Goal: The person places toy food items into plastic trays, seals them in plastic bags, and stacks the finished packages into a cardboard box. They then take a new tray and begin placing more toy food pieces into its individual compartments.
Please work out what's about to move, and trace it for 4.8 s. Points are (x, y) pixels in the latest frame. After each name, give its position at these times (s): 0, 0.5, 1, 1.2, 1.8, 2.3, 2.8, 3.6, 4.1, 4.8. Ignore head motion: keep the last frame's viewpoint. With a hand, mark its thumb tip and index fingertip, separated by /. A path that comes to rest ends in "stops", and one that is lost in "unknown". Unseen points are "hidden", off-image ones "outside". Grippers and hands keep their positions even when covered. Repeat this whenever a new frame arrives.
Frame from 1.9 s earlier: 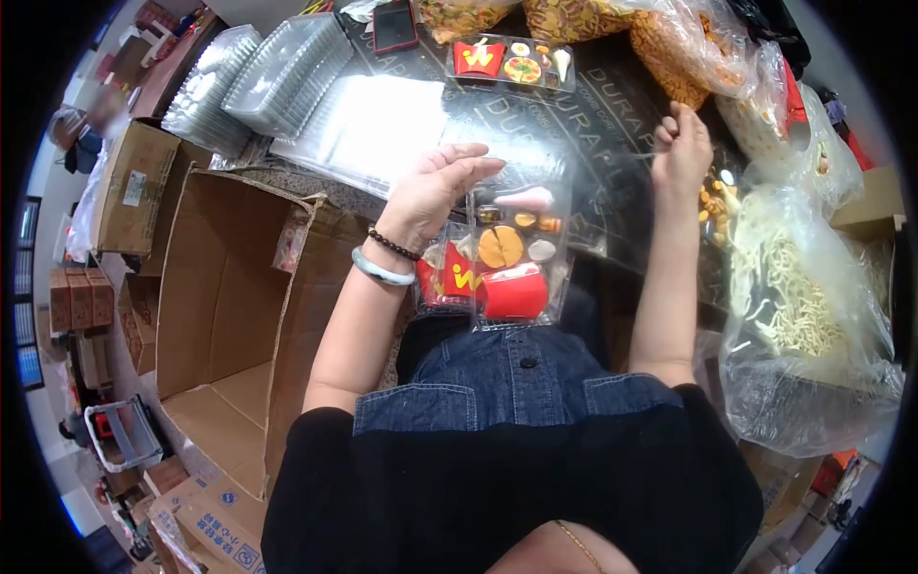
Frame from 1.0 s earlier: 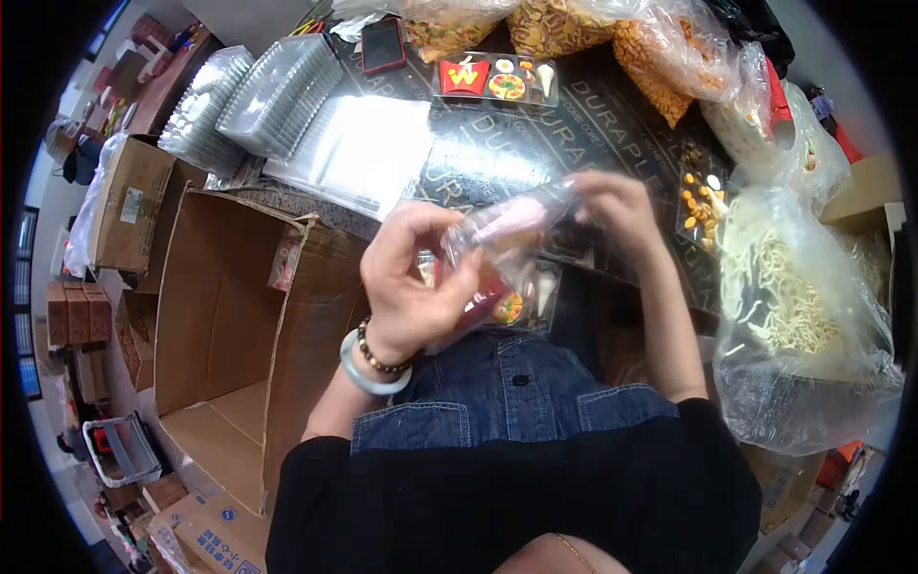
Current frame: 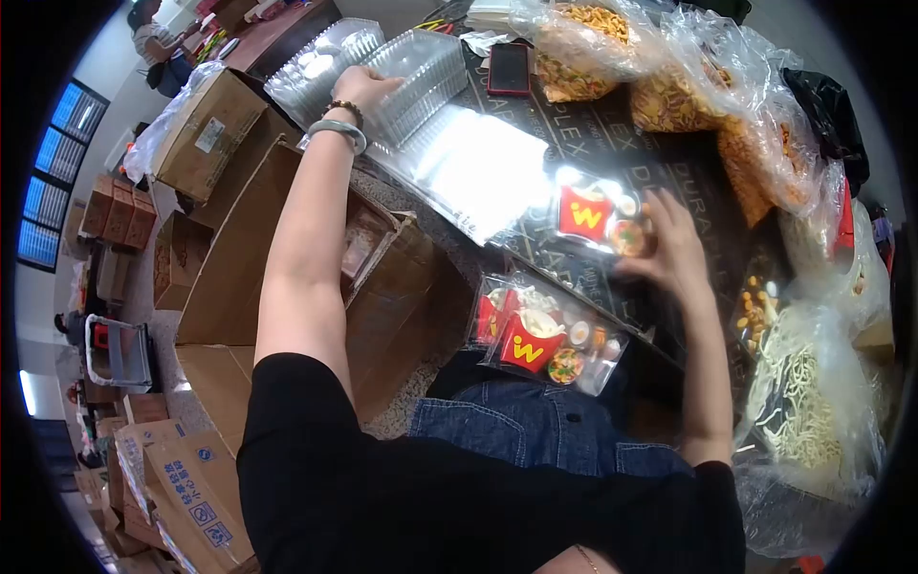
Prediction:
clear tray filled with toy food: (605, 218) (608, 227) (608, 227) (608, 227) (608, 227) (608, 227) (607, 228) (610, 242) (599, 234) (600, 233)
clear plastic lid: hidden hidden hidden hidden (421, 61) (626, 148) (615, 214) (618, 231) (604, 225) hidden
left hand: (399, 83)/(381, 88) (399, 78)/(387, 86) (413, 76)/(387, 88) (412, 75)/(388, 88) (389, 88)/(387, 84) (554, 127)/(561, 113) (585, 185)/(575, 159) (591, 218)/(575, 181) (568, 202)/(565, 184) (504, 194)/(499, 194)
right hand: (627, 266)/(654, 198) (672, 507)/(657, 514) (678, 517)/(664, 512) (690, 520)/(678, 511) (705, 501)/(690, 499) (653, 512)/(662, 506) (633, 299)/(636, 207) (628, 283)/(661, 217) (580, 275)/(596, 205) (578, 272)/(597, 207)

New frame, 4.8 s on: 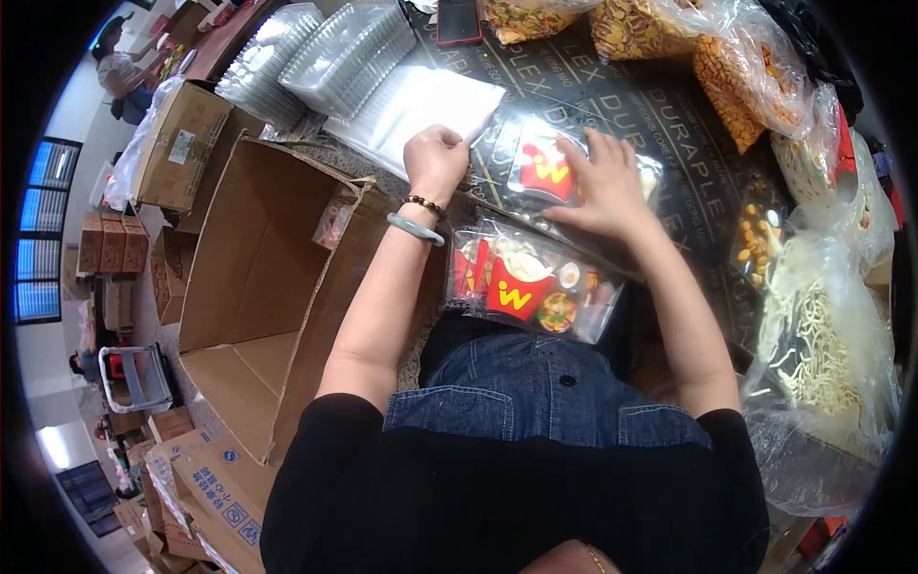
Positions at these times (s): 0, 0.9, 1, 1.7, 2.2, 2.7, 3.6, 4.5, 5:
clear tray filled with toy food: (574, 169) (572, 170) (571, 170) (511, 163) (522, 150) (539, 185) (541, 159) (530, 165) (541, 167)
clear plastic bag: (423, 115) (424, 122) (422, 123) (430, 132) (428, 120) (430, 118) (449, 128) (487, 159) (521, 164)
left hand: (463, 142)/(458, 143) (455, 151)/(461, 138) (446, 151)/(454, 134) (411, 139)/(422, 104) (447, 167)/(471, 130) (447, 160)/(469, 128) (431, 145)/(448, 114) (447, 211)/(481, 150) (481, 201)/(503, 145)
right hand: (552, 212)/(563, 141) (552, 210)/(562, 141) (550, 209)/(557, 139) (493, 203)/(479, 132) (476, 164)/(492, 105) (530, 225)/(514, 147) (526, 197)/(533, 123) (484, 194)/(490, 128) (584, 180)/(592, 159)

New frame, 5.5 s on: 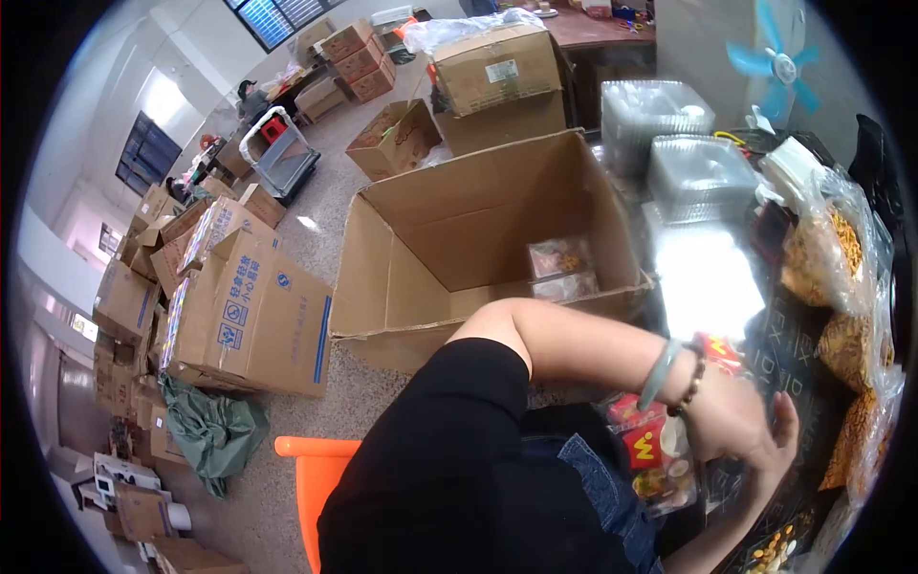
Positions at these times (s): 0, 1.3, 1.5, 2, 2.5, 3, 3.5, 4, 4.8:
clear tray filled with toy food: (729, 380) (693, 450) (688, 453) (671, 461) (665, 450) (646, 439) (626, 444) (545, 216) (487, 297)
clear plastic bag: (726, 373) (706, 439) (700, 445) (675, 458) (665, 450) (646, 439) (626, 444) (545, 216) (487, 297)
left hand: (716, 454)/(750, 457) (748, 375)/(751, 379) (746, 379)/(750, 383) (717, 403)/(719, 397) (643, 524)/(683, 514) (658, 423)/(640, 357) (576, 457)/(599, 363) (495, 212)/(521, 187) (463, 282)/(465, 285)
right hand: (757, 424)/(783, 402) (829, 454)/(822, 446) (771, 433)/(769, 426) (728, 468)/(725, 463) (712, 529)/(704, 502) (675, 481)/(687, 470) (652, 477)/(662, 439) (614, 202)/(615, 195) (615, 211)/(621, 183)

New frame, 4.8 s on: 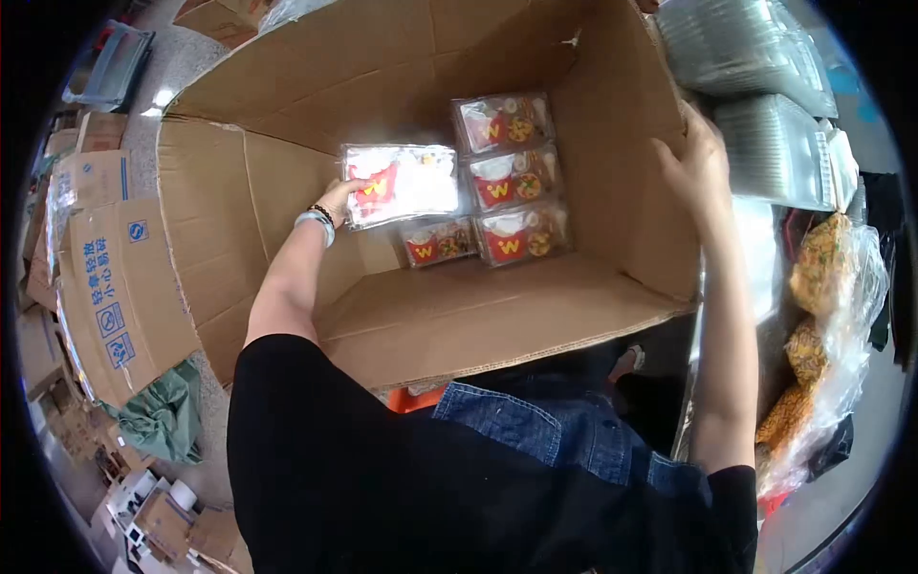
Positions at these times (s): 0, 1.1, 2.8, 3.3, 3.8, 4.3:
clear tray filled with toy food: (402, 184) (427, 201) (476, 227) (476, 227) (476, 227) hidden
clear plastic bag: (402, 184) (427, 201) (476, 227) (476, 227) (476, 227) hidden
empty clear compartment tray: hidden hidden (809, 56) (818, 76) hidden (876, 324)
left hand: (368, 182)/(369, 179) (411, 200)/(407, 206) (789, 73)/(770, 52) (799, 67)/(789, 59) (812, 58)/(804, 48) (853, 306)/(850, 307)
right hand: (663, 140)/(684, 101) (657, 162)/(698, 128) (573, 535)/(562, 542) (600, 551)/(589, 555) (783, 427)/(797, 413) (858, 363)/(858, 349)

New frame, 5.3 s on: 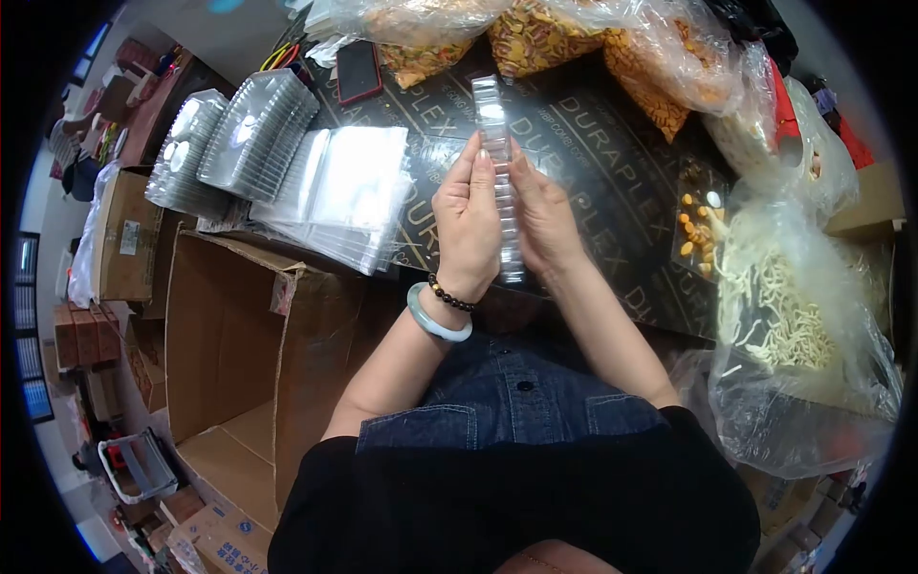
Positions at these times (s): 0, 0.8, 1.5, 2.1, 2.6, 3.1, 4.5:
empty clear compartment tray: hidden (544, 186) (544, 186) (549, 186) (589, 116) stops
empty clear compartment tray: hidden hidden hidden (467, 270) (561, 194) stops
empty clear compartment tray: (498, 179) (484, 182) (449, 177) (444, 187) (441, 195) (440, 193) (457, 195)
left hand: (485, 157)/(489, 131) (463, 148)/(461, 123) (435, 169)/(419, 134) (365, 179)/(346, 155) (421, 166)/(415, 139) (415, 165)/(409, 139) (428, 168)/(406, 121)
right hand: (521, 160)/(492, 163) (489, 184)/(495, 164) (462, 191)/(459, 185) (459, 203)/(488, 157) (449, 184)/(451, 158) (439, 168)/(422, 169) (453, 160)/(434, 163)

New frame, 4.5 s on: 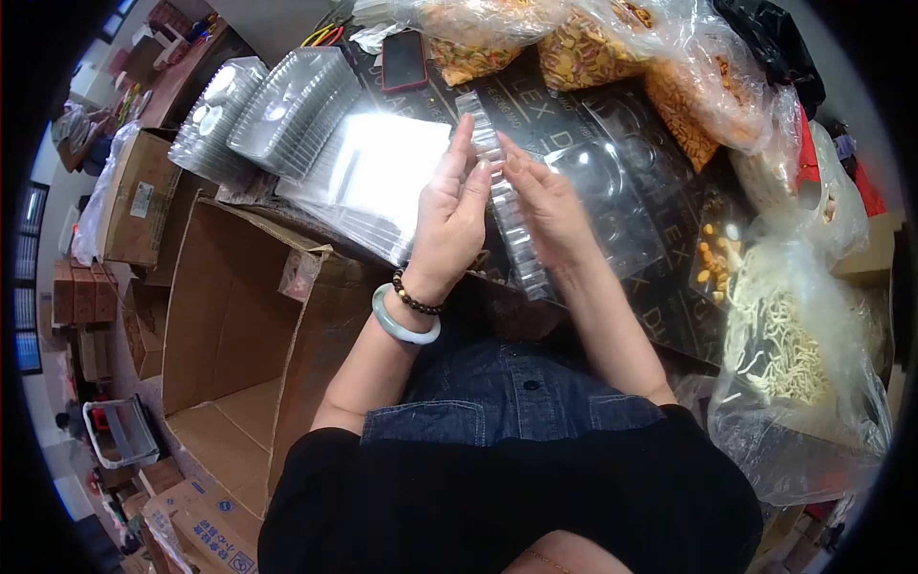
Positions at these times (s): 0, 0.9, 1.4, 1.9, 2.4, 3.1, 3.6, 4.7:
empty clear compartment tray: (605, 205) (605, 205) (605, 205) (605, 205) (605, 205) (605, 205) (605, 205) (669, 208)
empty clear compartment tray: (506, 198) (505, 197) (506, 202) (494, 111) (515, 117) (531, 114) (535, 120) (506, 110)
empty clear compartment tray: hidden hidden hidden (432, 192) (523, 198) (546, 202) (546, 202) (566, 176)
left hand: (487, 167)/(469, 118) (491, 166)/(467, 120) (487, 208)/(518, 184) (417, 196)/(432, 195) (474, 178)/(487, 146) (508, 175)/(521, 141) (498, 185)/(530, 184) (511, 186)/(501, 140)
right hand: (512, 164)/(492, 164) (513, 168)/(491, 168) (513, 177)/(499, 189) (533, 64)/(527, 70) (593, 134)/(609, 112) (611, 167)/(619, 153) (616, 175)/(621, 158) (584, 190)/(604, 170)

